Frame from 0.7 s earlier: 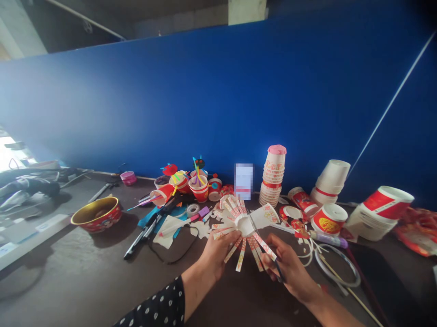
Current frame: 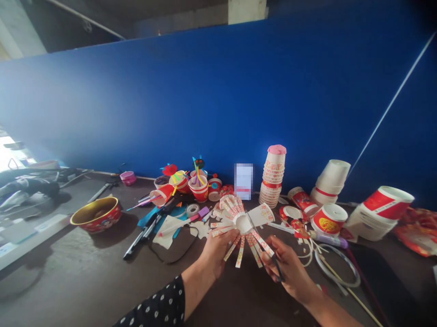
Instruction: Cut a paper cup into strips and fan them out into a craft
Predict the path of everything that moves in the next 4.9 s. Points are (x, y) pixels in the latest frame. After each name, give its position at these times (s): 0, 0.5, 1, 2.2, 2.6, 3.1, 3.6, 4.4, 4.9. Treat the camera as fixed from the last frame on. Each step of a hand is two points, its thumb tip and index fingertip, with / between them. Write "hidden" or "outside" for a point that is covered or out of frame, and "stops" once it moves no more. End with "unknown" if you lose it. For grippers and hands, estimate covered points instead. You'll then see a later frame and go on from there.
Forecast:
black-handled scissors: (266, 251) (268, 250) (268, 250) (273, 257) (270, 252) (265, 246) (264, 245) (264, 246) (271, 245)
right hand: (259, 253)/(265, 257) (260, 253)/(266, 256) (259, 252)/(268, 258) (266, 259)/(263, 258) (265, 254)/(263, 258) (263, 249)/(264, 255) (260, 251)/(262, 257) (259, 252)/(263, 256) (263, 244)/(268, 242)

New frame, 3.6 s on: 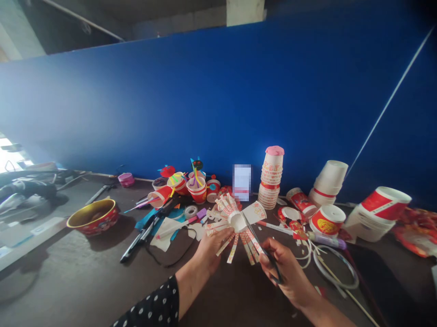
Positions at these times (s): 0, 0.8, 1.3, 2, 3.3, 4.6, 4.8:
paper cup cut into fanned strips: (238, 221) (239, 224) (237, 223) (248, 231) (252, 261) (258, 258) (258, 252)
black-handled scissors: (262, 247) (262, 249) (269, 247) (272, 242) (285, 241) stops
left hand: (234, 228)/(231, 225) (236, 230)/(233, 227) (232, 229)/(230, 228) (242, 235)/(242, 233) (234, 229)/(238, 227) outside/(264, 257) (256, 326)/(262, 258)
right hand: (258, 253)/(260, 259) (257, 255)/(261, 258) (261, 246)/(266, 243) (288, 264)/(275, 237) (257, 279)/(247, 273) outside/(255, 265) (261, 323)/(258, 261)

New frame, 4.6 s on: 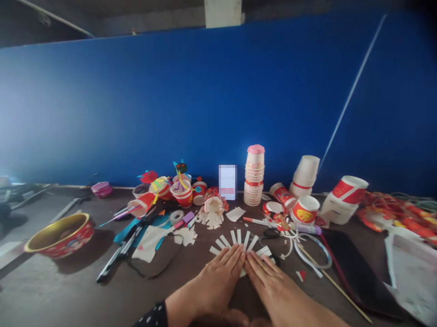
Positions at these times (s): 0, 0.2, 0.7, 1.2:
left hand: outside/(249, 252) (244, 320)/(247, 253) (239, 309)/(246, 255) (240, 297)/(247, 256)
right hand: (248, 322)/(241, 261) (247, 316)/(244, 256) (249, 312)/(245, 254) (251, 313)/(245, 255)

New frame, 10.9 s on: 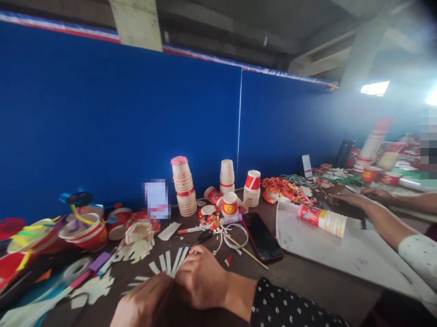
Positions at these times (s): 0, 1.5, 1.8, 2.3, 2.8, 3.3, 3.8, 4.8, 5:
paper cup cut into fanned strips: (168, 272) (171, 269) (171, 268) (169, 268) (168, 269) (169, 273) (172, 275) (172, 279) (172, 280)
left hand: (167, 289)/(166, 299) (159, 284)/(168, 284) (159, 282)/(167, 283) (158, 279)/(165, 282) (156, 276)/(164, 277) (158, 277)/(168, 272) (158, 281)/(167, 280) (159, 283)/(170, 281) (157, 285)/(171, 279)
right hand: (180, 291)/(185, 286) (183, 278)/(186, 280) (183, 273)/(186, 278) (180, 272)/(180, 277) (182, 269)/(182, 277) (183, 271)/(180, 278) (184, 270)/(182, 278) (185, 273)/(180, 281) (185, 273)/(180, 280)

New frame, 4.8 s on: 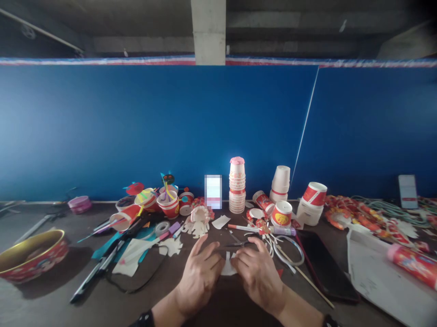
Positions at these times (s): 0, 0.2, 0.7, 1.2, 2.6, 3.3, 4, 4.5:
paper cup cut into fanned strips: (228, 265) (228, 266) (226, 251) (226, 250) (224, 257) (224, 257) (229, 261) (230, 259)
thin wooden stick: (303, 276) (303, 276) (303, 276) (303, 276) hidden (304, 277) (294, 269) (289, 258)
left hand: (219, 263)/(226, 266) (218, 264)/(227, 265) (218, 258)/(223, 247) (214, 263)/(222, 255) outside/(240, 266) (238, 294)/(239, 257) (222, 285)/(236, 275) outside/(231, 286)
right hand: (239, 265)/(234, 270) (239, 265)/(234, 269) (241, 255)/(235, 256) (242, 254)/(238, 256) (247, 264)/(240, 254) (301, 263)/(293, 259) (291, 259)/(281, 248) (294, 255)/(283, 243)

